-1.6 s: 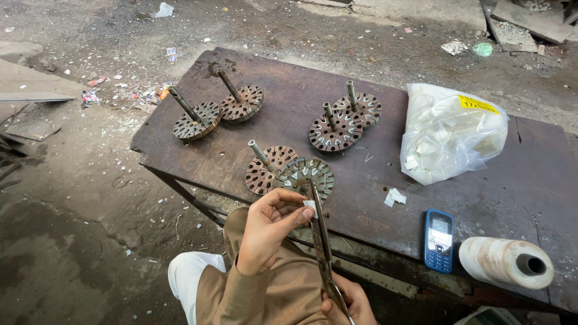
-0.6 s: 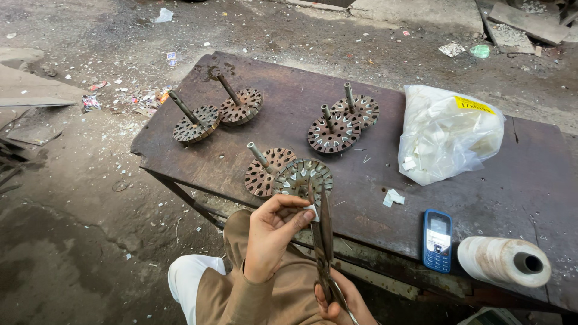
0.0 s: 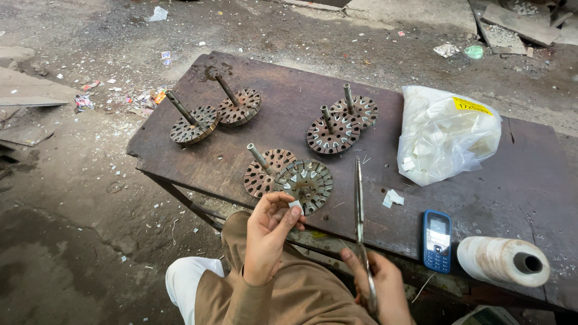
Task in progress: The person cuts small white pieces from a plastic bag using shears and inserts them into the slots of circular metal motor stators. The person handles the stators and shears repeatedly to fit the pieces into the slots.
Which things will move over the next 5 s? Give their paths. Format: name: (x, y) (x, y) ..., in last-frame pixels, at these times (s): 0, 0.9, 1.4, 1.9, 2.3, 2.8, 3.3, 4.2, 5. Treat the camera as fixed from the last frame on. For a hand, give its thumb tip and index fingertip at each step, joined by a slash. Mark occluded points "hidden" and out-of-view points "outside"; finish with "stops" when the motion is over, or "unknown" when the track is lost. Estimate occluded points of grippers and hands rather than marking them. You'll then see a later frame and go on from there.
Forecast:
large metal shears: (361, 242) (353, 183) (353, 183) (353, 183) (353, 183) (353, 183) (353, 183) (368, 198) (353, 279)
small white insulation piece: (296, 208) (318, 213) (325, 220) (312, 216) (315, 175) (310, 175) (311, 174) hidden hidden
left hand: (295, 210)/(293, 198) (312, 218)/(313, 207) (322, 223)/(320, 223) (308, 205)/(305, 204) (310, 162)/(304, 152) (298, 173)/(289, 160) (307, 172)/(298, 159) (341, 201)/(338, 193) (402, 197)/(405, 198)
right hand: (343, 253)/(351, 268) (324, 221)/(323, 215) (331, 222)/(330, 219) (316, 222)/(316, 210) (318, 181)/(321, 180) (316, 178)/(325, 163) (316, 174)/(321, 161) (346, 229)/(359, 213) (340, 307)/(342, 319)

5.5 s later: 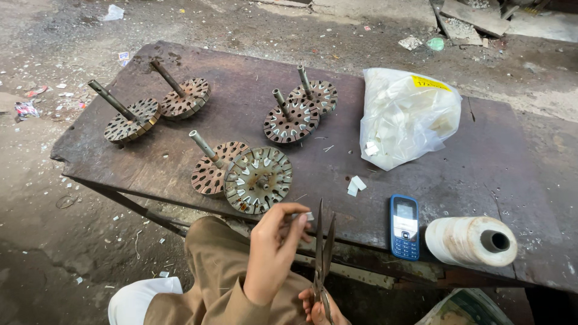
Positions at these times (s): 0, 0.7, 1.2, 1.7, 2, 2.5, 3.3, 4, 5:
large metal shears: (319, 279) (323, 271) (322, 273) (339, 263) (368, 241) (371, 241) (245, 309) (262, 292) (259, 303)
small white insulation piece: (308, 217) (309, 234) (308, 235) (306, 242) (309, 255) (314, 263) (210, 260) (207, 264) (207, 266)
left hand: (309, 218)/(311, 211) (311, 235)/(312, 228) (310, 237)/(311, 230) (304, 246)/(304, 235) (303, 257)/(305, 248) (309, 267)/(306, 260) (207, 261)/(200, 247) (203, 267)/(194, 255) (201, 267)/(196, 254)
right hand: (315, 297)/(306, 299) (303, 289)/(322, 294) (310, 292)/(324, 300) (316, 281)/(325, 283) (323, 264)/(331, 250) (323, 269)/(338, 261) (242, 322)/(251, 309) outside/(271, 320) (264, 323)/(269, 309)

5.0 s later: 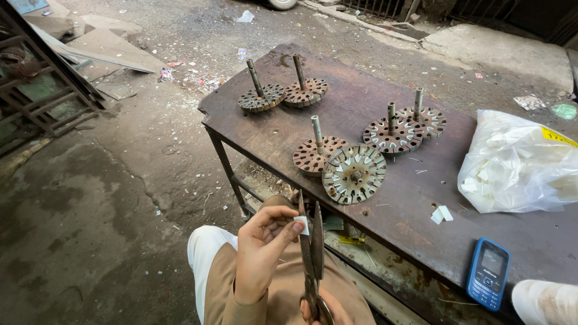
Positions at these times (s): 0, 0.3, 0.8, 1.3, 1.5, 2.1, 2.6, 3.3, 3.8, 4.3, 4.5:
large metal shears: (312, 287) (317, 284) (389, 256) (417, 192) (414, 188) stops
small white insulation piece: (302, 225) (307, 227) (304, 225) (343, 244) (342, 234) (363, 243) (352, 239) (372, 163) stops
left hand: (297, 224)/(295, 212) (301, 226)/(299, 215) (299, 227)/(296, 215) (339, 249)/(339, 235) (337, 239)/(337, 230) (356, 243)/(358, 239) (349, 235)/(339, 231) (367, 146)/(367, 141) (365, 162)/(356, 143) (365, 163)/(361, 147) (364, 161)/(360, 146)
right hand: (312, 308)/(315, 300) (315, 314)/(319, 302) (372, 270)/(374, 295) (392, 208)/(420, 207) (388, 216)/(402, 209) (367, 241)/(366, 234) (353, 250)/(355, 234) (380, 164)/(381, 165) (373, 163)/(380, 149) stops

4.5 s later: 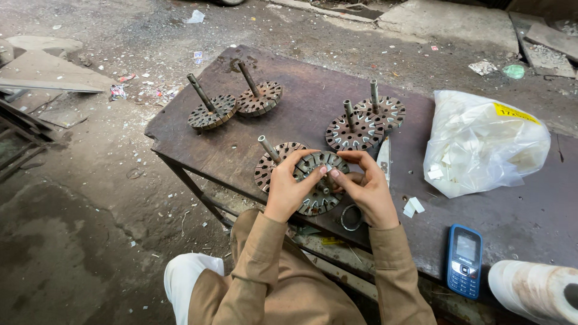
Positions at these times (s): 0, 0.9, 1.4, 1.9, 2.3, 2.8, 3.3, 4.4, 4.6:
large metal shears: (382, 182) (384, 191) (381, 227) (360, 281) (361, 285) stops
small white insulation piece: hidden hidden hidden hidden hidden (426, 204) hidden (365, 245) (364, 244)
left hand: (323, 169)/(318, 153) (348, 197)/(346, 187) (422, 201)/(425, 199) (444, 206)/(441, 202) (429, 209)/(429, 203) (425, 207)/(434, 201) (435, 208)/(440, 197) (360, 247)/(363, 239) (361, 247)/(363, 238)
right hand: (333, 171)/(338, 154) (360, 227)/(372, 216) (362, 271)/(381, 261) (369, 306)/(346, 313) (375, 310)/(347, 317) (373, 311)/(346, 318) (376, 310)/(343, 311) (345, 295)/(360, 303) (345, 297)/(358, 308)

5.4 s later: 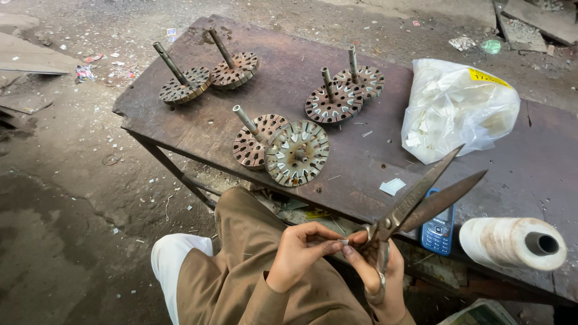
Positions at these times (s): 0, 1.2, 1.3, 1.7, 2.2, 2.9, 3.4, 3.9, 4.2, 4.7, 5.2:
large metal shears: (387, 225) (325, 267) (325, 268) (318, 272) (322, 273) (319, 268) (362, 198) (358, 184) (349, 166) stops
small white insulation piece: (344, 242) (304, 211) (304, 213) (290, 204) (298, 208) (300, 212) (297, 208) (306, 212) (299, 206) (302, 207) (310, 218)
left hand: (336, 244)/(337, 236) (300, 214)/(297, 200) (299, 214)/(297, 201) (286, 208)/(283, 192) (296, 213)/(294, 201) (297, 213)/(294, 201) (294, 211)/(291, 200) (302, 216)/(301, 207) (294, 211)/(294, 203) (296, 213)/(296, 203) (309, 217)/(298, 219)
right hand: (349, 249)/(356, 240) (331, 304)/(327, 280) (327, 304)/(327, 286) (319, 305)/(324, 310) (331, 296)/(318, 301) (321, 301)/(325, 310) (345, 219)/(345, 238) (340, 185)/(358, 192) (322, 185)/(339, 175) (312, 215)/(309, 206) (312, 215)/(312, 210)

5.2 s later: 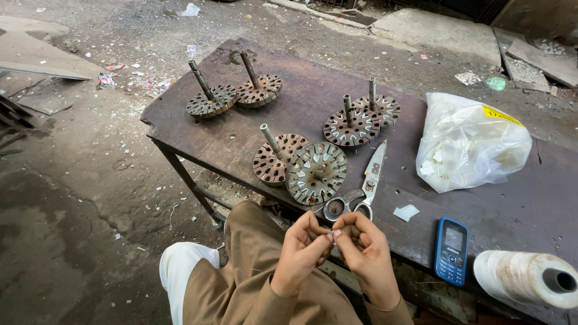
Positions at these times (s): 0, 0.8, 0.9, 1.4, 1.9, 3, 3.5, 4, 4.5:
large metal shears: (370, 186) (370, 186) (370, 186) (370, 186) (370, 186) (350, 255) (345, 274) (350, 274) (353, 269)
small white insulation piece: (332, 235) (333, 164) (332, 159) (334, 157) hidden hidden hidden hidden hidden
small white insulation piece: hidden hidden hidden hidden hidden hidden (365, 208) (358, 228) (361, 230)
left hand: (332, 233)/(320, 234) (326, 150)/(325, 139) (322, 150)/(320, 141) (330, 158)/(319, 141) (329, 153)/(321, 139) (405, 208)/(409, 209) (377, 213)/(366, 210) (359, 233)/(362, 222) (360, 234)/(360, 225)
right hand: (334, 232)/(334, 227) (342, 162)/(342, 163) (340, 158)/(341, 158) (339, 158)/(341, 145) (345, 170)/(355, 154) (335, 275)/(355, 279) (354, 303)/(335, 306) (340, 294)/(341, 299) (331, 290)/(345, 290)

